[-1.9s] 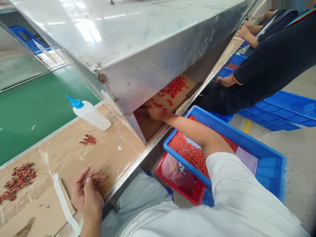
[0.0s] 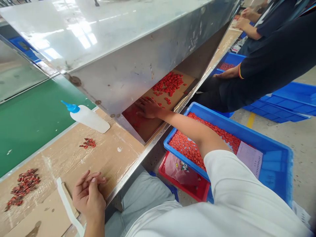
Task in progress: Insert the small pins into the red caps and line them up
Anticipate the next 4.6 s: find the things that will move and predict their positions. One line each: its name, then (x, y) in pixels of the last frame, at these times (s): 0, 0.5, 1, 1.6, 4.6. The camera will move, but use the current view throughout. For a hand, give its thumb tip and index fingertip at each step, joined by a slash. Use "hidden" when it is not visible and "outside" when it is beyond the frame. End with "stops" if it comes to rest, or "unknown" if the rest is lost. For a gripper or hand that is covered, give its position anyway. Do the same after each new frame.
pile of red caps: (138, 111) (143, 108) (142, 109) (147, 113) hidden
right hand: (137, 113)/(137, 104) (134, 127)/(128, 117) (146, 110)/(151, 98) (172, 81)/(177, 78) unknown

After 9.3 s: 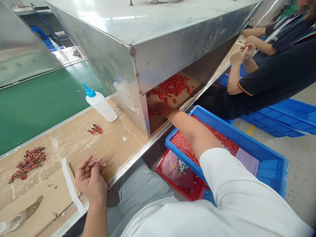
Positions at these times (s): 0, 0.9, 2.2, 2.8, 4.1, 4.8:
handful of red caps: hidden hidden hidden (67, 214) outside outside
left hand: (100, 163)/(92, 158) (100, 163)/(91, 158) (100, 169)/(100, 162) (57, 201)/(60, 188) outside outside

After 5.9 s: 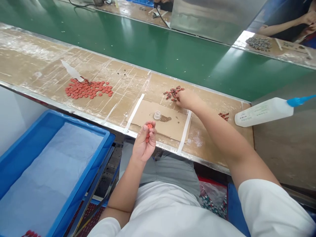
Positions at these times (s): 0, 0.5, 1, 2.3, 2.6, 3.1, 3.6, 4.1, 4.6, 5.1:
handful of red caps: (148, 136) (141, 135) hidden hidden hidden hidden hidden hidden hidden hidden
round red cap: (150, 126) (142, 124) (142, 111) (143, 114) (143, 114) (150, 117) (159, 124) (161, 126) stops
small red and black pin: hidden (170, 108) (164, 107) (160, 109) (160, 109) (167, 108) (168, 119) (167, 122) (167, 124) (166, 126)
left hand: (146, 126)/(148, 123) (140, 124)/(140, 120) (141, 112)/(140, 109) (143, 115)/(142, 111) (143, 115)/(142, 111) (149, 119)/(148, 115) (158, 126)/(158, 121) (159, 127)/(160, 122) (160, 127)/(160, 123) (160, 129)/(160, 125)
right hand: (178, 102)/(178, 103) (170, 106)/(171, 104) (165, 106)/(166, 103) (160, 110)/(161, 108) (160, 111)/(160, 108) (169, 105)/(169, 104) (170, 122)/(172, 118) (167, 126)/(170, 122) (167, 128)/(169, 123) (165, 130)/(167, 124)

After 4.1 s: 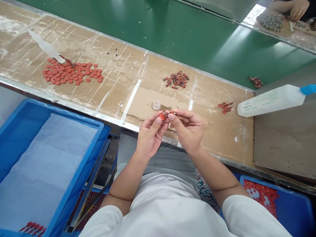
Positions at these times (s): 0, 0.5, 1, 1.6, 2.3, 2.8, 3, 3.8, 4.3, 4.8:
handful of red caps: hidden hidden hidden hidden hidden hidden (141, 124) (115, 103) stops
round red cap: (162, 117) (163, 118) (163, 119) (162, 117) (160, 116) (156, 114) (144, 111) (117, 91) stops
small red and black pin: (170, 113) (169, 115) (169, 117) (167, 117) (165, 119) (160, 117) (148, 112) (120, 93) stops
bunch of red and black pins: (255, 82) (255, 82) (255, 82) (255, 82) (255, 82) (255, 82) (255, 82) (205, 58) (187, 61) (187, 74)
left hand: (160, 118)/(161, 112) (161, 119)/(161, 114) (161, 120)/(160, 116) (162, 119)/(162, 114) (165, 120)/(161, 114) (157, 115)/(156, 113) (143, 111)/(144, 110) (114, 92)/(116, 92) stops
right hand: (170, 118)/(173, 112) (169, 120)/(172, 114) (168, 122)/(169, 115) (167, 121)/(170, 115) (165, 122)/(167, 118) (161, 121)/(160, 115) (186, 90)/(190, 80) (201, 59)/(203, 57) (182, 65)/(182, 58) (197, 54)/(191, 53)

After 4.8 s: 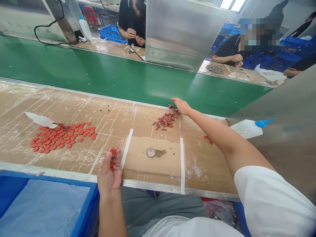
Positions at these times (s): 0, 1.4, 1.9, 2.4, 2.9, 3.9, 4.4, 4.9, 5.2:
handful of red caps: (112, 165) (126, 173) hidden hidden hidden hidden hidden hidden hidden
round red cap: (113, 151) (129, 158) (159, 170) (169, 168) (172, 170) (178, 175) (181, 178) (182, 187) (188, 199)
small red and black pin: (116, 151) (133, 159) (164, 174) (174, 172) (177, 171) (183, 171) (186, 173) (187, 180) (195, 195)
left hand: (111, 152)/(112, 151) (126, 160)/(128, 157) (159, 173)/(159, 165) (169, 174)/(168, 166) (172, 175)/(171, 166) (183, 182)/(177, 171) (184, 184)/(177, 171) (184, 189)/(176, 179) (191, 204)/(178, 191)
right hand: (175, 102)/(170, 100) (173, 121)/(169, 115) (165, 178)/(161, 173) (171, 175)/(169, 171) (176, 171)/(173, 169) (180, 175)/(180, 168) (185, 181)/(184, 166) (186, 188)/(180, 171) (192, 203)/(185, 183)

